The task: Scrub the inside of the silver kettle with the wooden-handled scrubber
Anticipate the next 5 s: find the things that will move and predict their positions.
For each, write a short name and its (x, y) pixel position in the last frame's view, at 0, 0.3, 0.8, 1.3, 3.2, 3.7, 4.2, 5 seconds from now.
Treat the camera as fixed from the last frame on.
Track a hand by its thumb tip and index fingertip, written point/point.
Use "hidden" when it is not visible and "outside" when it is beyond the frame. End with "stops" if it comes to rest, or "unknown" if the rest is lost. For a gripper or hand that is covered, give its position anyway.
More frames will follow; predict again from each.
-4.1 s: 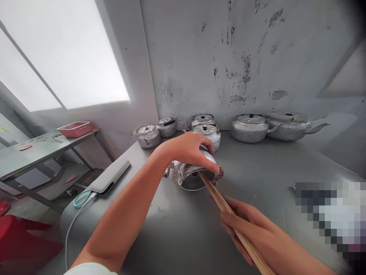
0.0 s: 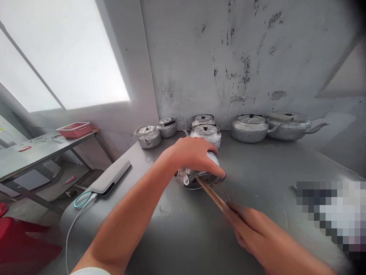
wooden-handled scrubber: (230, 214) (231, 213) (231, 214) (230, 214) hidden hidden (224, 222) (221, 221)
left hand: (226, 177)/(219, 155) (226, 178)/(219, 156) (227, 179)/(219, 156) (226, 176)/(219, 155) (229, 185)/(224, 161) (229, 185)/(224, 161) (235, 201)/(224, 163) (221, 203)/(218, 164)

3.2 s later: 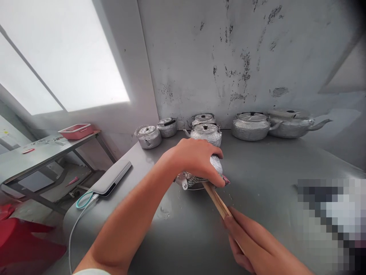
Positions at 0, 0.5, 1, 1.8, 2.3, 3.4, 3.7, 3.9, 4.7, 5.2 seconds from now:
left hand: (228, 185)/(223, 160) (228, 185)/(223, 160) (234, 200)/(223, 162) (220, 203)/(217, 164) (216, 197)/(220, 164) (215, 193)/(219, 161) (217, 190)/(219, 161) (220, 188)/(219, 161) (230, 185)/(224, 165) (230, 187)/(222, 165)

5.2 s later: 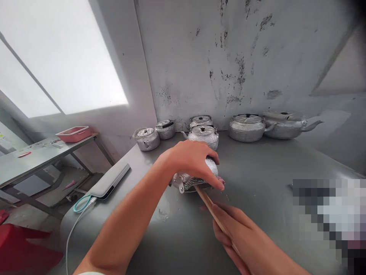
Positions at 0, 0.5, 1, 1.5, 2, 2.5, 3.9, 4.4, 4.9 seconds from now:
wooden-handled scrubber: (219, 218) (222, 216) (222, 215) (219, 212) (218, 211) (217, 211) (221, 209) (226, 208) (223, 216)
left hand: (226, 187)/(219, 166) (224, 185)/(220, 167) (223, 183)/(218, 164) (213, 178)/(214, 158) (212, 173)/(213, 158) (211, 171)/(213, 158) (212, 169)/(212, 157) (217, 175)/(215, 159) (227, 183)/(221, 165)
right hand: (211, 201)/(209, 222) (212, 196)/(214, 221) (214, 199)/(216, 221) (211, 204)/(210, 225) (208, 199)/(205, 213) (200, 187)/(198, 199) (202, 181)/(202, 197) (210, 189)/(211, 205) (214, 206)/(207, 213)

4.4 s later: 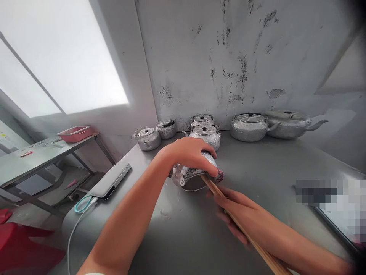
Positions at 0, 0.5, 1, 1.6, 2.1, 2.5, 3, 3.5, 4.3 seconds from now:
wooden-handled scrubber: (228, 210) (225, 217) (225, 217) (222, 220) (222, 219) (221, 220) (220, 220) (223, 217) (222, 215)
left hand: (219, 176)/(217, 159) (229, 184)/(223, 166) (229, 186)/(222, 166) (228, 185)/(221, 165) (227, 185)/(221, 165) (227, 183)/(220, 164) (228, 185)/(221, 165) (229, 185)/(221, 165) (225, 182)/(219, 162)
right hand: (212, 190)/(213, 207) (216, 208)/(208, 214) (218, 219)/(222, 234) (217, 218)/(223, 238) (216, 217)/(221, 236) (218, 219)/(220, 236) (218, 221)/(216, 237) (220, 213)/(221, 233) (217, 207)/(219, 230)

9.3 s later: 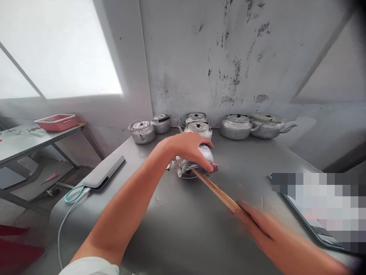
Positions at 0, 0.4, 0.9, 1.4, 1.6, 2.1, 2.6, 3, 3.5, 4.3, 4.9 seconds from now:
wooden-handled scrubber: (230, 203) (231, 208) (224, 209) (221, 201) (217, 203) (214, 202) (215, 198) (213, 197) (212, 194) (216, 194) (216, 195)
left hand: (215, 171)/(213, 149) (218, 174)/(214, 145) (217, 171)/(213, 145) (217, 166)/(210, 143) (217, 164)/(210, 144) (217, 165)/(211, 144) (216, 163)/(210, 142) (215, 161)/(209, 141) (215, 159)/(208, 141) stops
right hand: (245, 227)/(238, 221) (248, 226)/(239, 218) (230, 221)/(222, 223) (203, 188)/(203, 194) (205, 188)/(206, 201) (203, 187)/(205, 201) (198, 178)/(201, 193) (194, 168)/(197, 183) (198, 167)/(199, 181) (200, 177)/(197, 180) (201, 173)/(200, 185)

